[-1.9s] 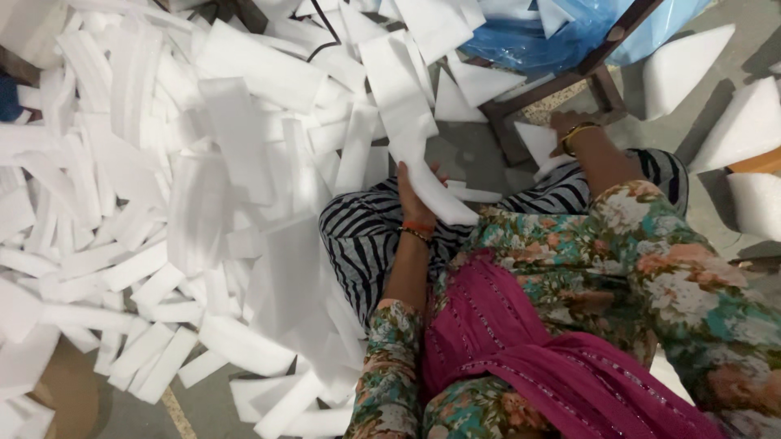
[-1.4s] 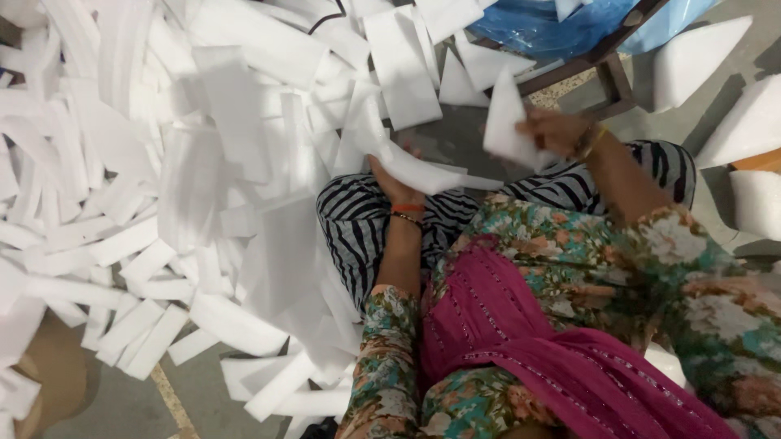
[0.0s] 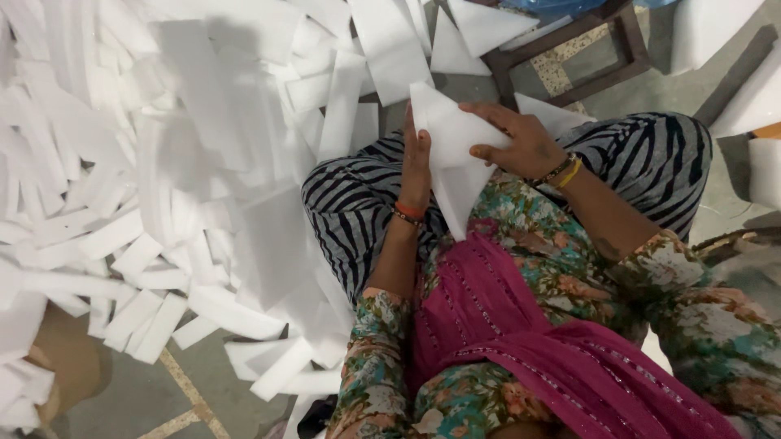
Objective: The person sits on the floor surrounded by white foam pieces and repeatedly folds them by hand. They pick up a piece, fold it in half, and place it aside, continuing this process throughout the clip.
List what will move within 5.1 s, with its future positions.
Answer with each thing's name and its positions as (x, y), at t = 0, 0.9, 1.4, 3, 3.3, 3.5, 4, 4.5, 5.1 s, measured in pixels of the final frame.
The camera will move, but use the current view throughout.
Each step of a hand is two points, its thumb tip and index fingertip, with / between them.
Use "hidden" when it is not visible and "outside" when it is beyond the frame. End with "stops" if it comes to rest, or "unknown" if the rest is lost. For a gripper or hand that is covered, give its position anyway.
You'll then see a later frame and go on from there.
white foam strip with triangular side: (451, 189) (449, 191) (450, 188) (552, 27) (572, 2) (566, 24) (470, 127) (513, 49) (408, 78)
white foam triangle: (454, 128) (455, 131) (449, 132) outside outside outside (482, 70) (454, 44) (373, 59)
left hand: (424, 129)/(412, 104) (421, 130)/(411, 105) (403, 138)/(407, 104) outside outside outside (453, 75)/(449, 43) (455, 119)/(436, 102) (387, 121)/(383, 113)
right hand: (471, 152)/(465, 107) (469, 150)/(463, 113) (467, 153)/(459, 118) outside unknown

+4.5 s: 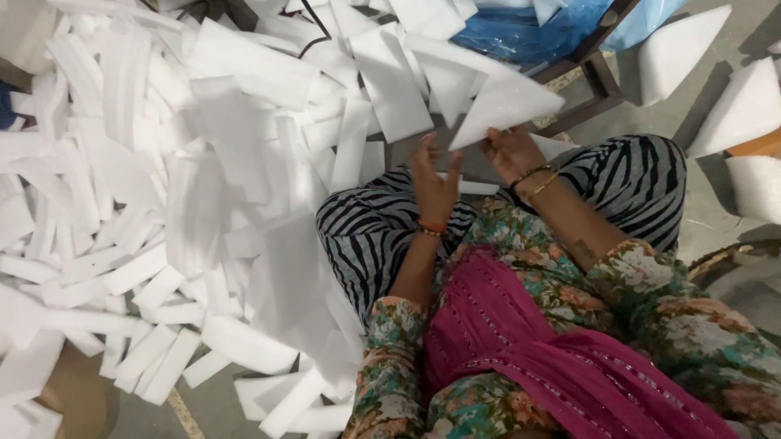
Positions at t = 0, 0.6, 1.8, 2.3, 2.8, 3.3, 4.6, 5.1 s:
white foam strip with triangular side: (503, 91) (407, 118) (454, 139) (453, 155) (452, 158) (457, 151) (475, 31) (485, 128)
white foam triangle: (449, 88) (375, 101) hidden hidden hidden hidden hidden hidden
left hand: (452, 154)/(434, 140) (387, 157)/(384, 150) (437, 154)/(424, 137) (436, 157)/(429, 140) (435, 158)/(431, 140) (439, 150)/(434, 134) outside (462, 112)/(459, 80)
right hand: (491, 130)/(491, 117) (462, 193)/(463, 196) (477, 153)/(475, 112) (477, 159)/(468, 121) (478, 159)/(467, 123) (483, 152)/(471, 117) (590, 25)/outside (485, 179)/(524, 88)

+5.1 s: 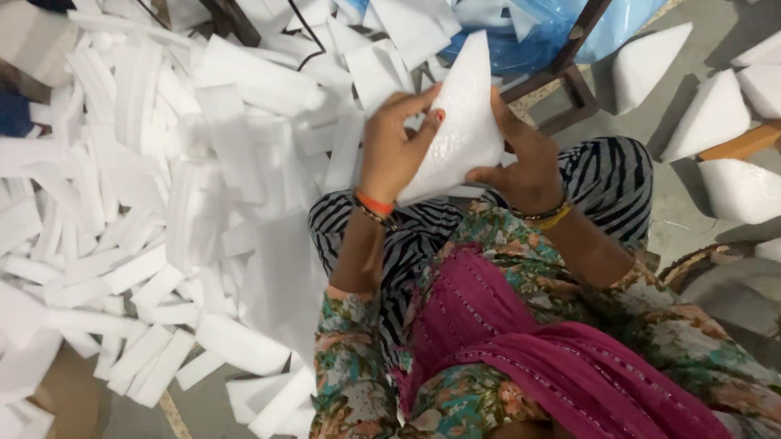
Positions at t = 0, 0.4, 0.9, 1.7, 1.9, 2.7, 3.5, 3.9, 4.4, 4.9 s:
white foam strip with triangular side: (461, 128) (454, 166) (459, 179) (485, 80) (508, 67) (496, 220) (489, 202) (482, 196) (464, 153) (458, 158)
left hand: (440, 113)/(438, 84) (465, 179)/(431, 139) (469, 187)/(433, 153) (483, 81)/(453, 20) (502, 58)/outside (491, 211)/(503, 171) (505, 216)/(498, 181) (492, 216)/(483, 180) (485, 219)/(475, 193) (446, 181)/(432, 181)
right hand: (462, 175)/(495, 91) (465, 191)/(472, 183) (486, 178)/(484, 167) (540, 132)/(524, 136) (540, 130)/(521, 139) (535, 146)/(519, 165) (524, 152)/(518, 175) (530, 138)/(522, 158) (499, 157)/(488, 145) (485, 165)/(490, 144)

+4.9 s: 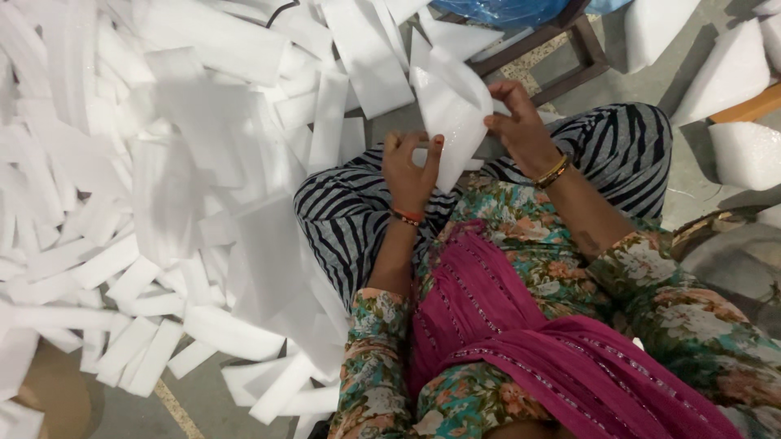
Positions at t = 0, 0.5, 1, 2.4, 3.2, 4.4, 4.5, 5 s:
white foam strip with triangular side: (454, 112) (453, 111) (448, 110) (456, 116) (481, 95) (471, 17) (466, 27) (457, 119)
left hand: (442, 139)/(426, 139) (429, 135)/(415, 121) (432, 136)/(413, 111) (435, 120)/(430, 101) (462, 91)/(457, 74) outside outside (450, 89)/(432, 89)
right hand: (485, 119)/(490, 94) (480, 122)/(487, 99) (478, 138)/(475, 100) (481, 146)/(477, 98) (499, 127)/(496, 76) (569, 34)/outside (547, 58)/outside (495, 155)/(500, 83)

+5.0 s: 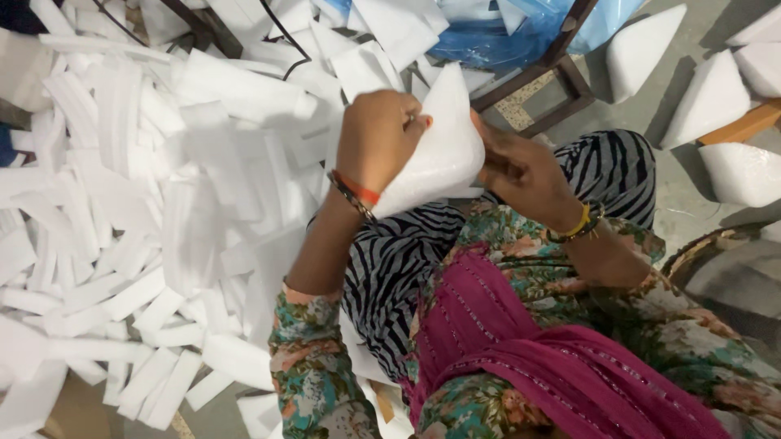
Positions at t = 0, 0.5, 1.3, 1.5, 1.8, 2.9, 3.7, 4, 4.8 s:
white foam strip with triangular side: (439, 146) (446, 166) (444, 180) (443, 181) (441, 182) hidden hidden hidden hidden
long white foam strip: (337, 157) (337, 157) (337, 157) (337, 157) (337, 157) (368, 133) (416, 187) (407, 169) (405, 174)
white foam triangle: (515, 149) (515, 149) (515, 149) (515, 149) (515, 149) (515, 149) (483, 159) (435, 156) (423, 165)
left hand: (431, 121)/(416, 122) (426, 157)/(420, 143) (426, 178)/(420, 145) (427, 178)/(421, 143) (427, 181)/(416, 143) (370, 168)/(348, 145) (393, 159)/(408, 162) (393, 155)/(408, 150) (393, 160)/(395, 149)
right hand: (475, 176)/(473, 114) (454, 202)/(461, 139) (462, 212)/(456, 162) (462, 215)/(455, 163) (462, 214)/(454, 157) (538, 133)/(539, 104) (492, 157)/(489, 139) (455, 151)/(447, 129) (446, 181)/(431, 144)

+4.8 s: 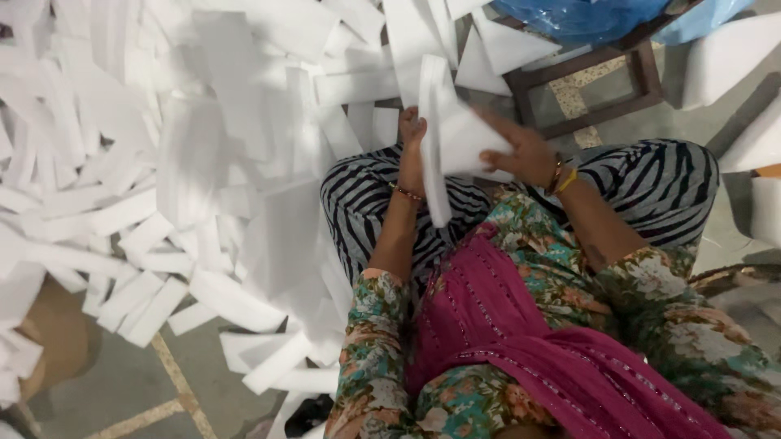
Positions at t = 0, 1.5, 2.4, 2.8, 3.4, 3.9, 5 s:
long white foam strip: (433, 140) (448, 167) (478, 146) (549, 36) (567, 41) (472, 159) (408, 134)
white foam triangle: (466, 137) (483, 136) (519, 120) outside outside (517, 114) (374, 97)
left hand: (423, 122)/(426, 108) (439, 131)/(432, 99) (423, 102)/(464, 73) outside outside (476, 103)/(457, 65) (369, 128)/(385, 111)
right hand: (480, 157)/(472, 112) (486, 164)/(481, 108) (506, 139)/(513, 83) (590, 7)/outside (630, 4)/outside (510, 139)/(514, 87) (468, 159)/(466, 142)

